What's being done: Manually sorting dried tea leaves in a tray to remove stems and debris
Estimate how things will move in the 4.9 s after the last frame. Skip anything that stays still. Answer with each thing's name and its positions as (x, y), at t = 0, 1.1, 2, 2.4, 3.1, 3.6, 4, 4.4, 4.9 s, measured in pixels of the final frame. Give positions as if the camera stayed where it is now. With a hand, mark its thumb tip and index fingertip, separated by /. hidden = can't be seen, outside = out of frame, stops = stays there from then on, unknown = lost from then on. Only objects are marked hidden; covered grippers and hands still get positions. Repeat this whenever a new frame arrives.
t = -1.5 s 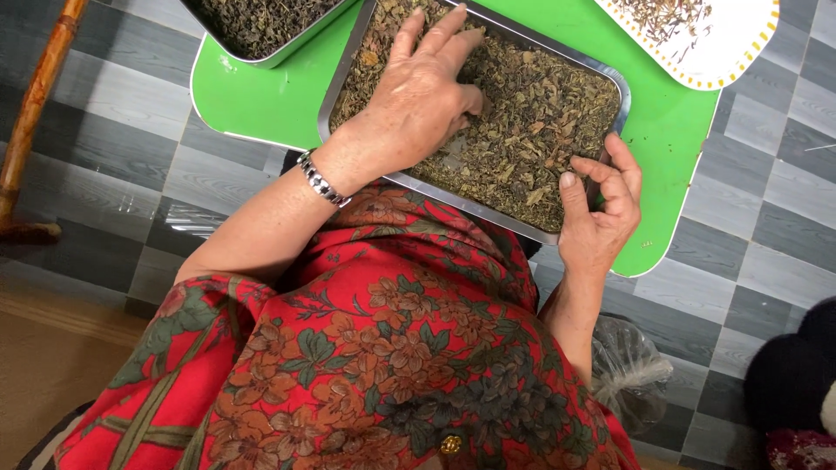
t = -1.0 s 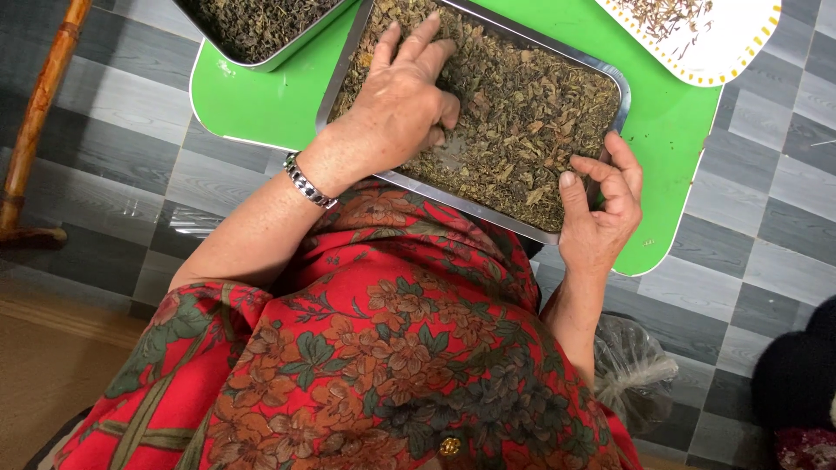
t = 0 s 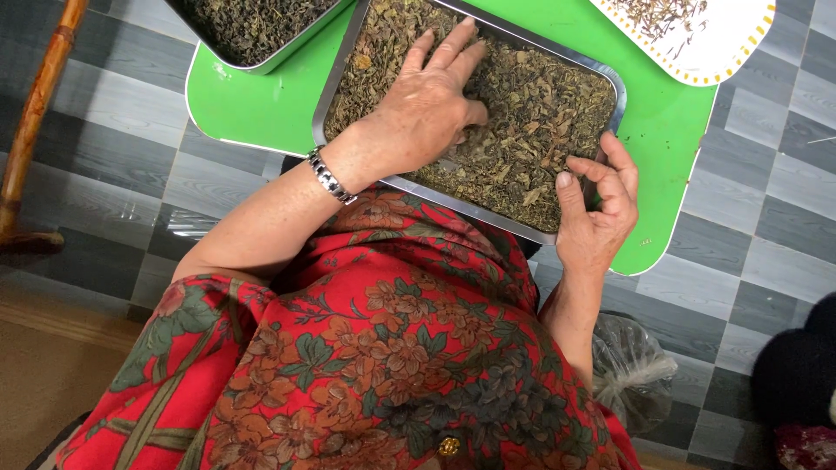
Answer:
left hand: (461, 124)/(479, 125) (450, 134)/(462, 119) (450, 124)/(456, 123) (482, 156)/(515, 119) (472, 141)/(502, 108) (455, 123)/(473, 105) (443, 126)/(456, 99) stops
right hand: (564, 173)/(574, 159) (563, 168)/(574, 156) (525, 186)/(526, 167) (516, 190)/(520, 172) (511, 189)/(515, 173) (513, 187)/(518, 170) (511, 114)/(506, 115) (498, 113)/(485, 101) (490, 95)/(493, 98)

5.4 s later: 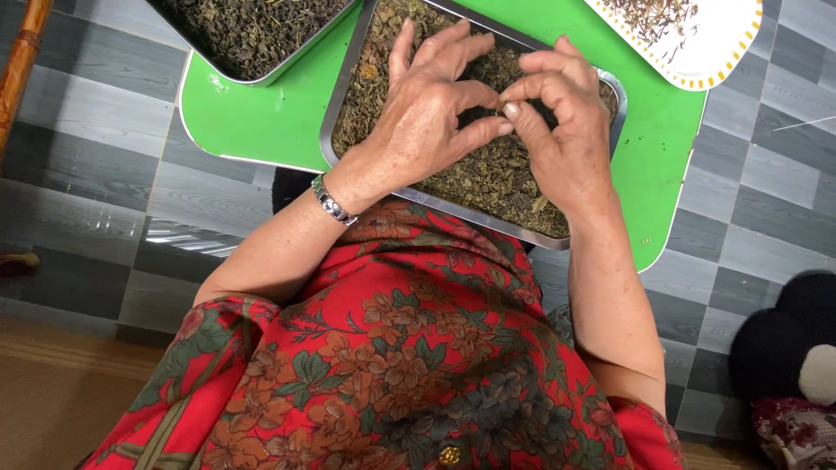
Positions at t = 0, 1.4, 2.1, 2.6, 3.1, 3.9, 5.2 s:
small dried tea leaf with stem: (500, 106) (465, 53) hidden hidden hidden hidden hidden
left hand: (509, 128)/(498, 109) (455, 105)/(453, 103) (461, 122)/(454, 118) (444, 97)/(444, 88) (444, 129)/(456, 112) (438, 133)/(452, 114) (456, 150)/(461, 139)
right hand: (510, 101)/(509, 96) (472, 51)/(465, 53) unknown

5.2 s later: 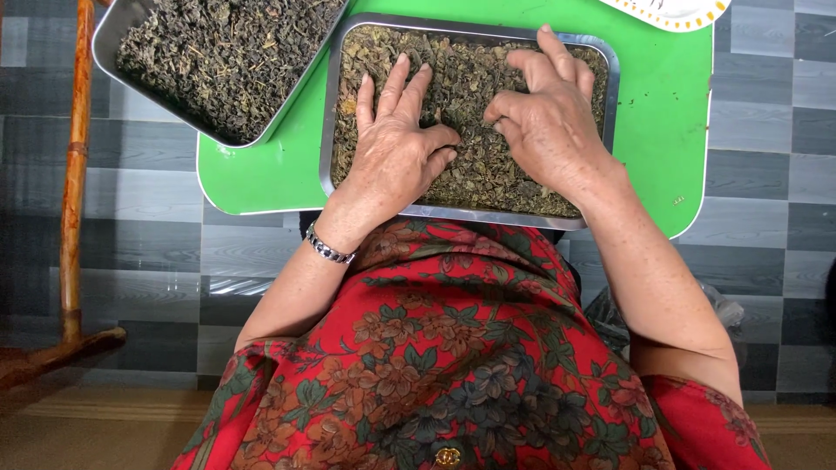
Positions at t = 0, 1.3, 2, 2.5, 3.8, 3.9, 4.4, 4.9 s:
small dried tea leaf with stem: hidden hidden hidden hidden (472, 157) (472, 155) (458, 142) (448, 128)
left hand: (451, 156)/(452, 144) (448, 155)/(451, 139) (447, 154)/(447, 141) (447, 154)/(446, 139) (467, 153)/(466, 152) (465, 151)/(462, 154) (455, 141)/(453, 144) (441, 129)/(441, 130)
right hand: (506, 123)/(490, 121) (518, 82)/(500, 97) (487, 174)/(482, 164) (484, 175)/(483, 165) (479, 161)/(479, 151) (478, 161)/(477, 149) (485, 150)/(485, 141) (479, 186)/(479, 180)

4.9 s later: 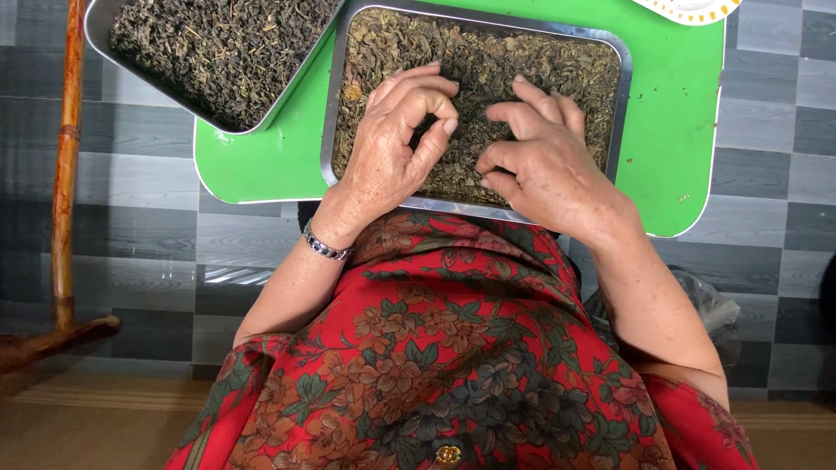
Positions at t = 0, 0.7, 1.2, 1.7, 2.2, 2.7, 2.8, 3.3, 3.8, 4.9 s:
small dried tea leaf with stem: hidden hidden (489, 133) (482, 132) (223, 37) hidden hidden hidden hidden hidden
left hand: (449, 121)/(449, 122) (451, 120)/(457, 114) (496, 148)/(494, 120) (477, 135)/(470, 131) (221, 38)/(218, 44) (406, 114)/(411, 107) (444, 141)/(452, 132) (443, 150)/(447, 133) (437, 154)/(447, 130) (438, 155)/(445, 138)
right hand: (484, 180)/(484, 174) (468, 174)/(468, 175) (498, 133)/(492, 130) (509, 121)/(488, 118) (500, 128)/(505, 123) (516, 144)/(505, 149) (517, 137)/(507, 138) (492, 142)/(492, 138) (497, 133)/(487, 138) (475, 169)/(473, 158)

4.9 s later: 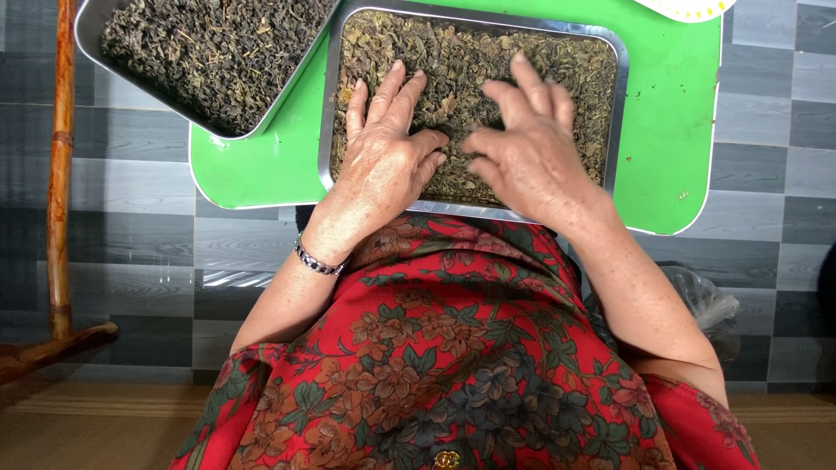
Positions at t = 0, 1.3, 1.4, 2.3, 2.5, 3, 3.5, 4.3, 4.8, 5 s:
small brown tea leaf piece: hidden hidden hidden hidden hidden (446, 115) (478, 115) (404, 78) hidden hidden
left hand: (437, 156)/(443, 139) (430, 155)/(450, 124) (431, 155)/(446, 122) (429, 155)/(433, 111) (430, 155)/(432, 111) (431, 155)/(434, 111) (431, 156)/(438, 112) (433, 160)/(438, 117) stops
right hand: (474, 170)/(472, 159) (482, 143)/(466, 133) (484, 141)/(477, 141) (467, 116)/(465, 120) (465, 121)/(455, 110) (458, 122)/(459, 117) (480, 117)/(483, 111) (408, 78)/(415, 73) (282, 14)/(293, 29) (306, 8)/(309, 21)

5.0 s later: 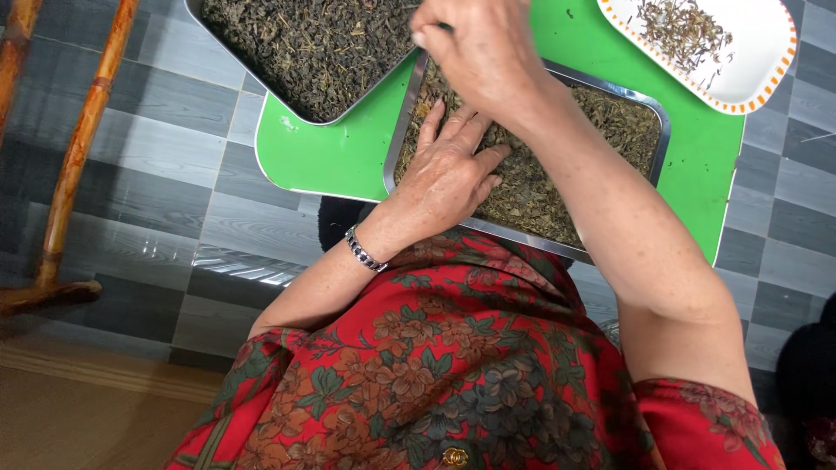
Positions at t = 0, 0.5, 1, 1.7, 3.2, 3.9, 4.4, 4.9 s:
left hand: (490, 180)/(505, 149) (493, 174)/(506, 150) (499, 171)/(504, 144) (508, 163)/(514, 154) (316, 24)/(307, 22) (526, 165)/(524, 165) (527, 142)/(522, 134) (508, 137)/(508, 133)
right hand: (416, 23)/(415, 34) (538, 166)/(527, 164) (533, 187)/(538, 183) (535, 207)/(539, 194) (547, 213)/(550, 199) (547, 211)/(551, 199) (547, 210)/(549, 199) (532, 173)/(538, 154)

